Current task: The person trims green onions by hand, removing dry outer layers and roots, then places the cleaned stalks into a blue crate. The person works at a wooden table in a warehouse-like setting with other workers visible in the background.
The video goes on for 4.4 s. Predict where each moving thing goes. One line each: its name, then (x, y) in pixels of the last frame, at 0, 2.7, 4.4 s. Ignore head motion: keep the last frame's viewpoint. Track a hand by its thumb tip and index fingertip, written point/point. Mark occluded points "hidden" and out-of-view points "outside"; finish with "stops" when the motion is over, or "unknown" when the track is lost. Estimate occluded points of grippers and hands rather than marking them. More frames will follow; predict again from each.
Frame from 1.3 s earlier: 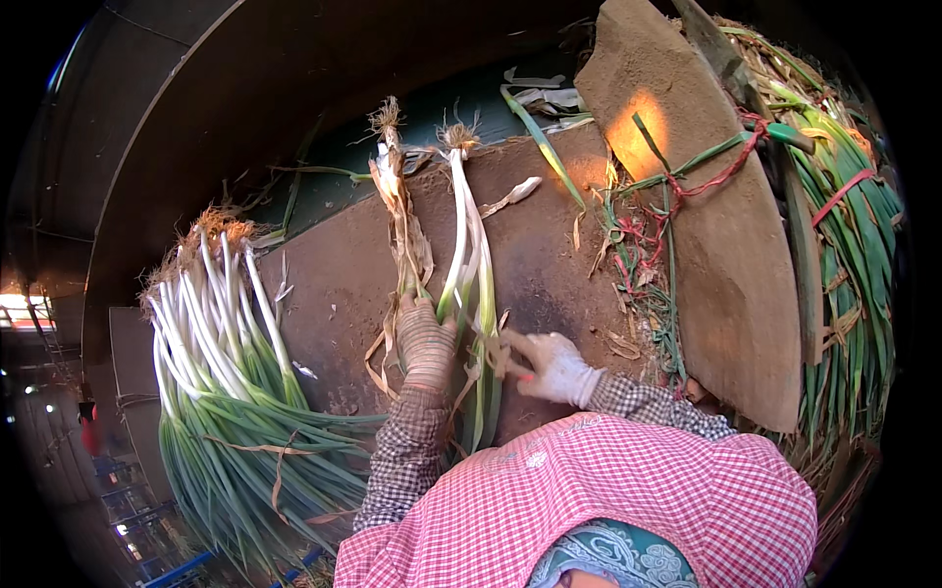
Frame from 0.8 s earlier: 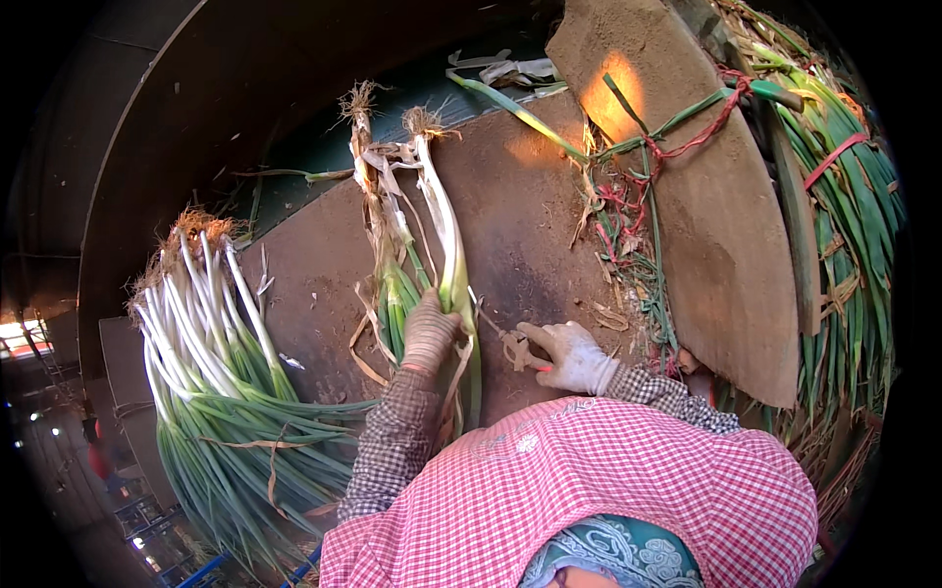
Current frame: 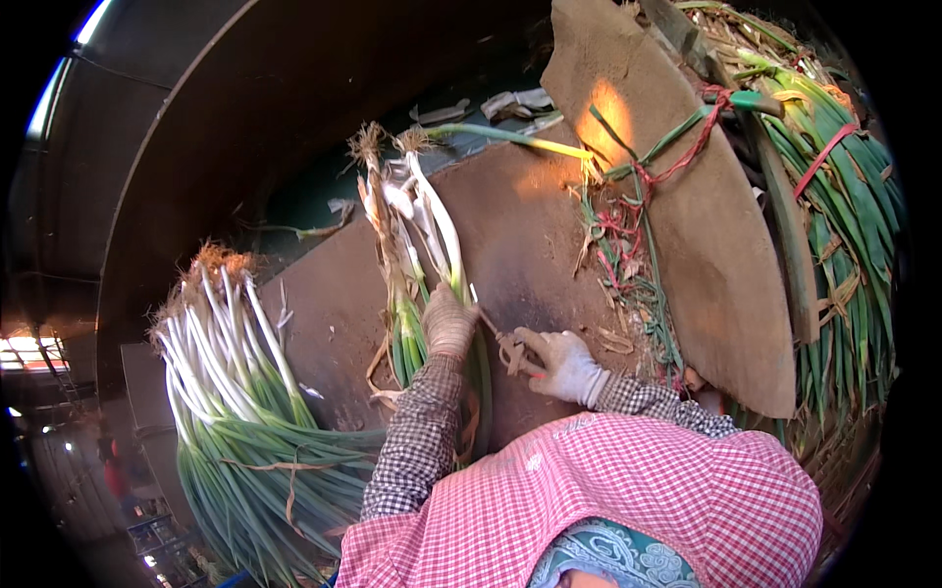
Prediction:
air blow gun with red handle: (514, 351) (577, 242) (534, 271)
pair of peeled green onions: (456, 287) (109, 480) hidden
thin yellowish green onion: (527, 141) (634, 172) (588, 212)
left hand: (474, 306)/(446, 290) (76, 452)/(80, 450) (216, 562)/(212, 557)
right hand: (531, 378)/(524, 326) (616, 93)/(618, 72) (525, 299)/(525, 253)

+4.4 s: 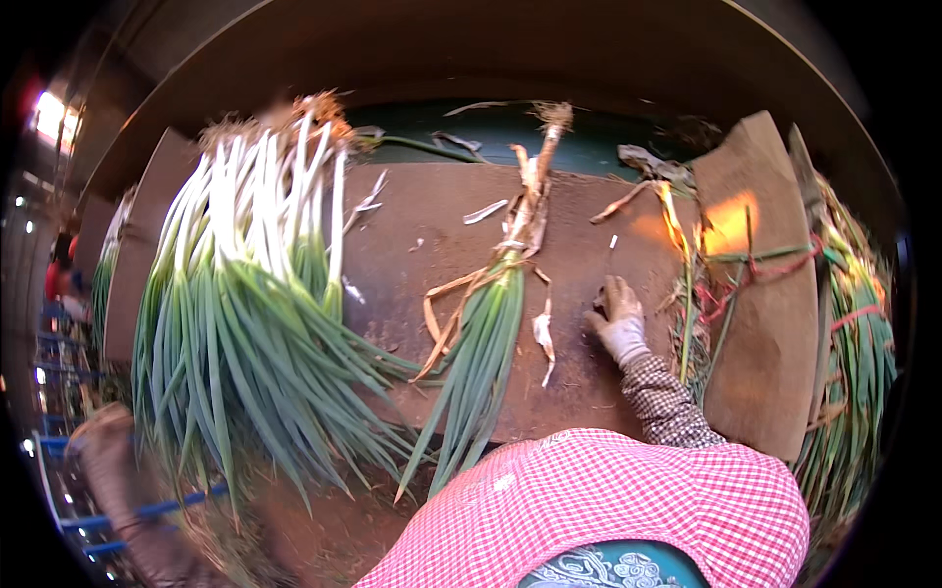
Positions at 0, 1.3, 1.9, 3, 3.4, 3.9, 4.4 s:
air blow gun with red handle: (605, 298) (542, 223) (543, 246) (533, 361) (558, 339) (588, 312) (581, 309)
thick green onion: (509, 265) (508, 287) (505, 291) (460, 327) (490, 406) (361, 457) (270, 333)
ragged green onion stalk with loose skin: hidden hidden hidden (452, 230) (498, 292) (669, 138) (616, 176)
left hand: (123, 427)/(119, 419) (485, 304)/(477, 299) (485, 305)/(474, 305) (486, 339)/(460, 308) (522, 434)/(512, 399) (393, 474)/(369, 438) (385, 319)/(364, 298)
right hand: (590, 317)/(611, 278) (534, 244)/(550, 214) (541, 273)/(546, 237) (532, 385)/(529, 336) (578, 179)/(552, 185) (715, 48)/(701, 56) (595, 339)/(612, 298)

